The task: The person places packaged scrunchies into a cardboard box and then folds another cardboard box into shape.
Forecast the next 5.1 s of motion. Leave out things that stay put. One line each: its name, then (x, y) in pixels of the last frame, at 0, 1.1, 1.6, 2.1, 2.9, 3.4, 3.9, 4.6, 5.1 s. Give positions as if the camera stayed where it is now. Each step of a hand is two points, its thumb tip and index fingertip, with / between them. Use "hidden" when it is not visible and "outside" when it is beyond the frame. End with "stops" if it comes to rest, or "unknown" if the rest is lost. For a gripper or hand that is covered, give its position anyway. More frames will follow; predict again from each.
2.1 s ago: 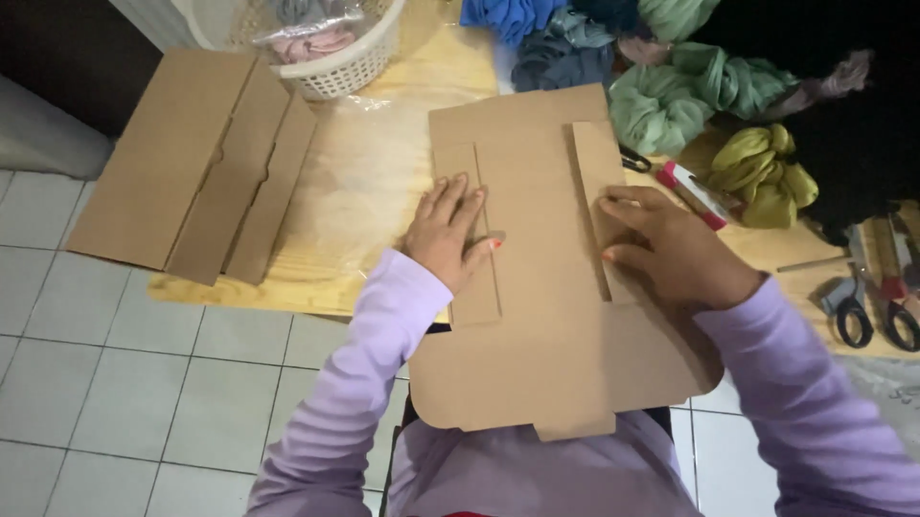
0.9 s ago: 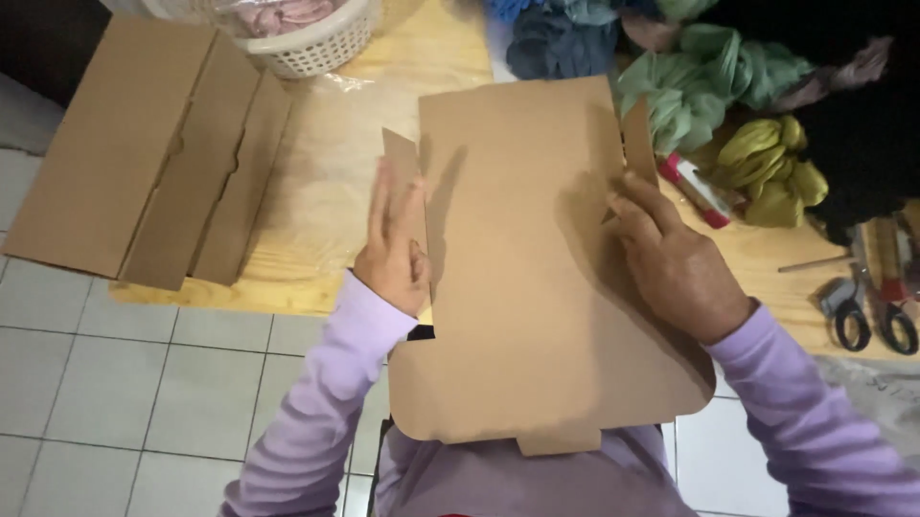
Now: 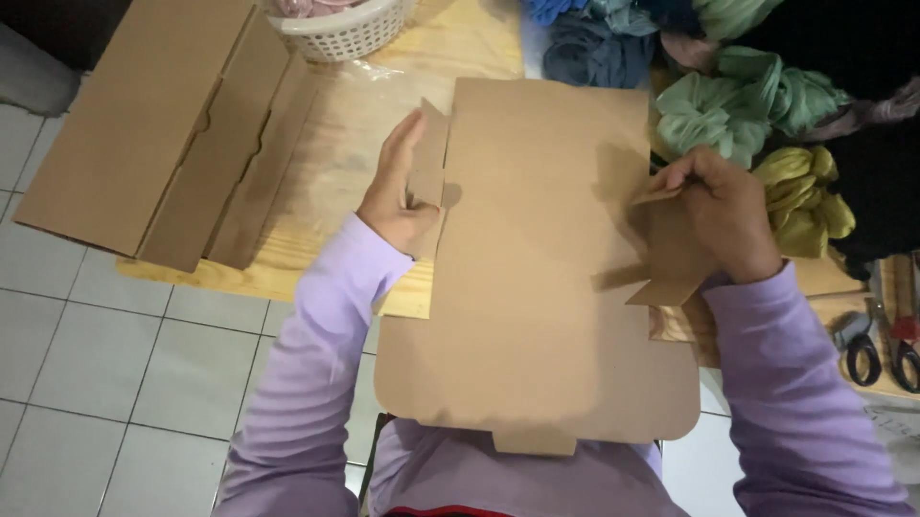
brown cardboard mailer box: (540, 266) (547, 277) (549, 221) (551, 222) (546, 298) (546, 286) stops
left hand: (423, 205)/(425, 119) (464, 216)/(495, 186) (466, 214)/(493, 180) (472, 217)/(494, 178) (472, 233)/(495, 193) (469, 233)/(494, 187) (472, 226)/(491, 176) (492, 213)/(496, 185) (487, 197)/(492, 181)
right hand: (692, 196)/(675, 190) (610, 468)/(563, 381) (686, 350)/(650, 315) (703, 307)/(662, 316) (709, 459)/(658, 395) (748, 263)/(734, 213) (674, 134)/(686, 135) (613, 150)/(619, 105) (607, 146)/(625, 84)

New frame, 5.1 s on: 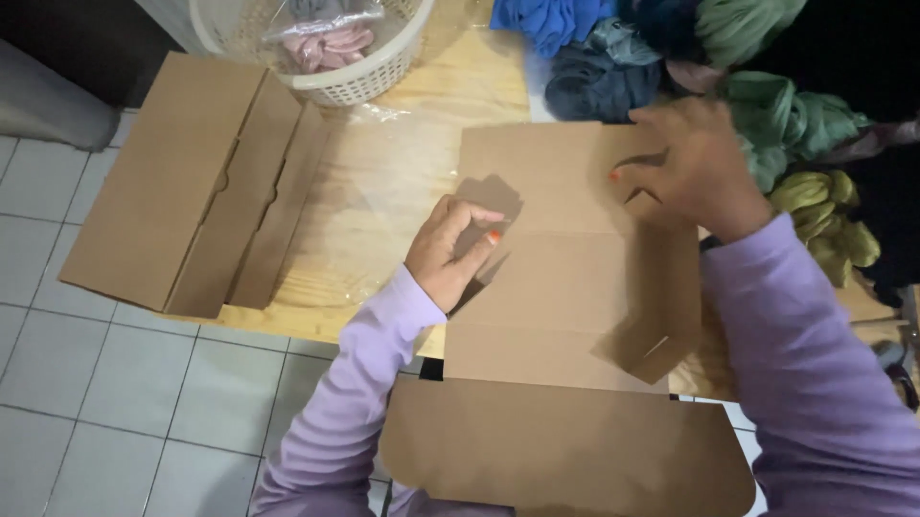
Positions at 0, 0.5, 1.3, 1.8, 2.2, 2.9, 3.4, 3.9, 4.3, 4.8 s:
brown cardboard mailer box: (563, 319) (561, 326) (560, 334) (565, 350) (565, 353) (566, 356) (565, 351) (562, 350) (564, 352) (562, 360)
left hand: (493, 237)/(498, 219) (494, 238)/(501, 219) (490, 243)/(495, 214) (475, 237)/(468, 192) (468, 238)/(466, 217) (465, 235)/(467, 213) (474, 237)/(465, 212) (483, 234)/(465, 195) (478, 232)/(465, 204) (467, 216)/(481, 208)
right hand: (615, 176)/(631, 115) (586, 187)/(636, 129) (563, 188)/(637, 166) (608, 178)/(599, 171) (559, 192)/(568, 195) (678, 200)/(655, 172) (701, 327)/(704, 227) (692, 328)/(694, 208) (712, 277)/(743, 201) (682, 223)/(697, 196)

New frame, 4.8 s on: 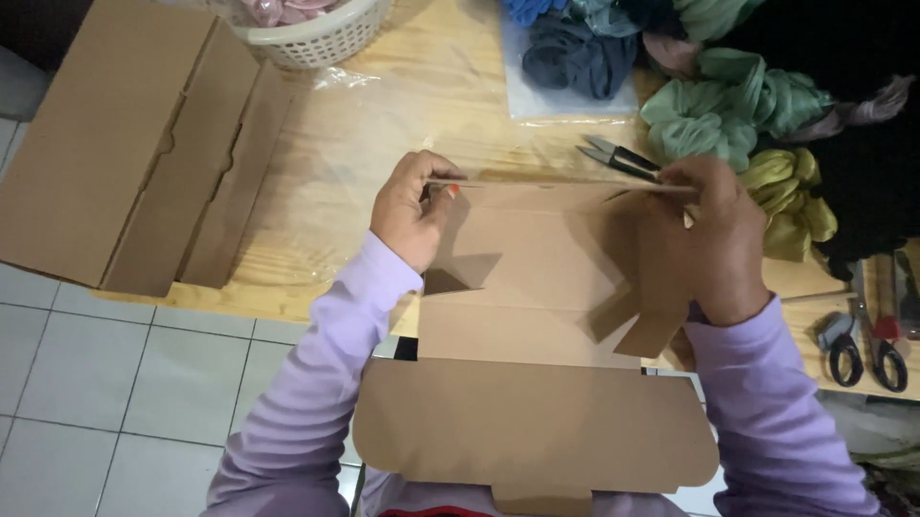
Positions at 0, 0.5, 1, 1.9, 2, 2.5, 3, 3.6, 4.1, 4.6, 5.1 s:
brown cardboard mailer box: (538, 337) (536, 332) (533, 338) (534, 342) (535, 341) (534, 337) (535, 338) (541, 336) (541, 302) (538, 149) (621, 196)
left hand: (441, 190)/(456, 183) (445, 196)/(453, 183) (457, 209)/(449, 200) (467, 204)/(464, 181) (484, 212)/(478, 179) (477, 204)/(488, 183) (480, 200)/(475, 187) (494, 206)/(491, 179) (451, 187)/(446, 171) (394, 255)/(374, 248) (517, 334)/(476, 337)
right hand: (655, 200)/(671, 172) (626, 206)/(674, 169) (644, 233)/(647, 205) (620, 212)/(646, 206) (622, 208)/(644, 206) (518, 173)/(504, 165) (714, 229)/(697, 163) (627, 285)/(635, 244) (686, 306)/(724, 223) (612, 397)/(652, 294) (645, 261)/(639, 262)

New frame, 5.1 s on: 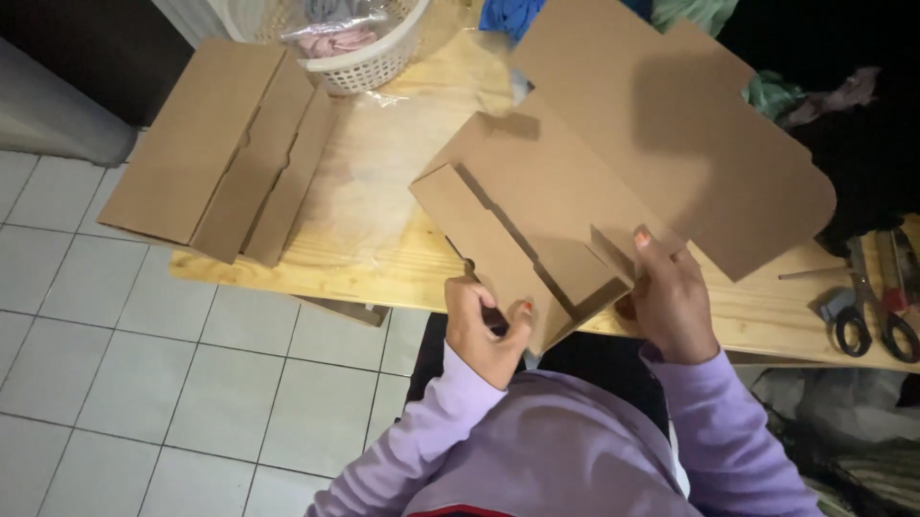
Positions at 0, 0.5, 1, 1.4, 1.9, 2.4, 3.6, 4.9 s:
brown cardboard mailer box: (611, 180) (569, 220) (565, 234) (569, 212) (561, 193) (560, 184) (570, 187) (506, 219)
left hand: (523, 303)/(486, 304) (441, 225)/(398, 180) (477, 363)/(464, 336) (470, 308)/(500, 296) (505, 320)/(503, 294) (489, 325)/(489, 243) (484, 306)/(496, 217) (486, 310)/(483, 246)
right hand: (639, 240)/(637, 247) (626, 211)/(650, 229) (686, 240)/(683, 252) (569, 382)/(574, 327) (585, 339)/(574, 306) (609, 324)/(586, 290) (623, 334)/(648, 195) outside

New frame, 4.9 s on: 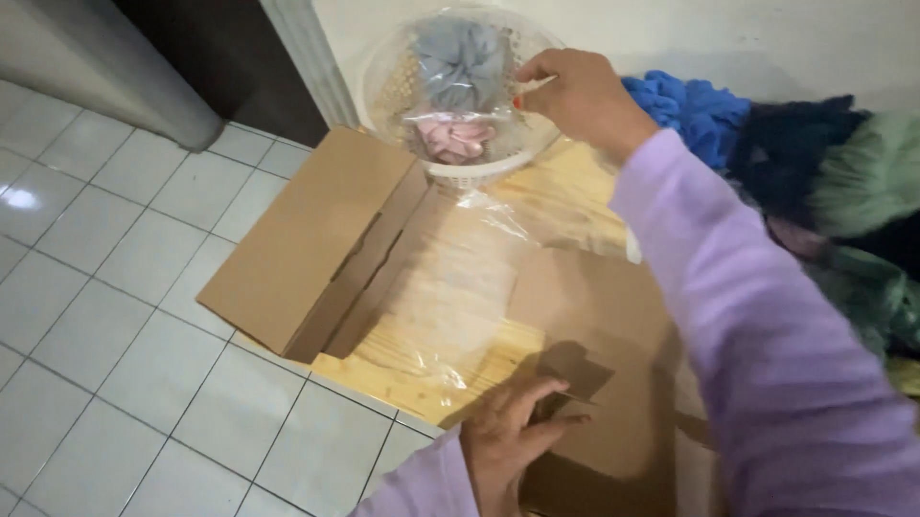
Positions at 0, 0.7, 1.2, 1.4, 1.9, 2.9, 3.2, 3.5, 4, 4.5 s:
brown cardboard mailer box: (611, 388) (591, 395) (660, 415) (644, 424) (662, 407) (666, 402) (661, 401) (659, 404) (575, 369) (558, 354)
bagged grey-blue scrunchie: (460, 62) (466, 59) (615, 210) (736, 332) (611, 449) (579, 460) (555, 458) (573, 479) (560, 455) (546, 423)
bagged pink scrunchie: (454, 138) (454, 138) (454, 138) (454, 138) (454, 138) (454, 138) (454, 138) (454, 138) (454, 138) (440, 123)
left hand: (571, 491)/(579, 410) (560, 474)/(573, 421) (544, 513)/(567, 397) (543, 514)/(562, 386) (545, 513)/(570, 390) (553, 514)/(579, 398) outside/(578, 394) outside/(579, 424) (554, 515)/(571, 422) (564, 421)/(559, 369)

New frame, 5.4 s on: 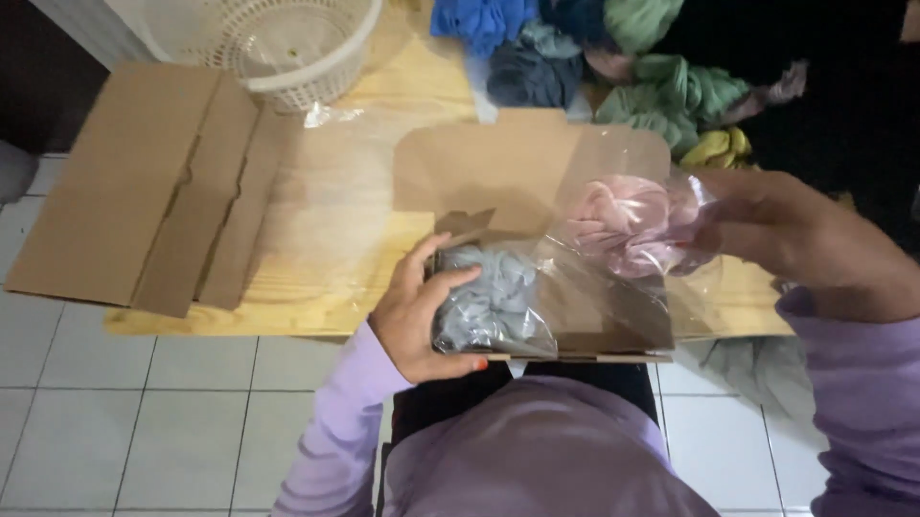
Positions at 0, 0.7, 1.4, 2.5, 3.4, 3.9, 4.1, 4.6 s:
bagged grey-blue scrunchie: (487, 299) (487, 298) (492, 299) (493, 294) (499, 294) (501, 288) (500, 289) (496, 315)
bagged pink scrunchie: (630, 224) (577, 281) (597, 292) (597, 292) (587, 306) (584, 296) (580, 299) (579, 318)
left hand: (487, 364)/(477, 272) (486, 364)/(479, 270) (487, 367)/(479, 270) (487, 361)/(479, 271) (493, 326)/(487, 289) (475, 317)/(505, 297) (492, 379)/(503, 297) (444, 376)/(503, 312)
right hand: (683, 239)/(649, 209) (595, 326)/(559, 265) (629, 262)/(611, 223) (679, 300)/(676, 250) (624, 302)/(630, 238) (627, 298)/(599, 277) (629, 372)/(590, 290) (659, 410)/(586, 301)

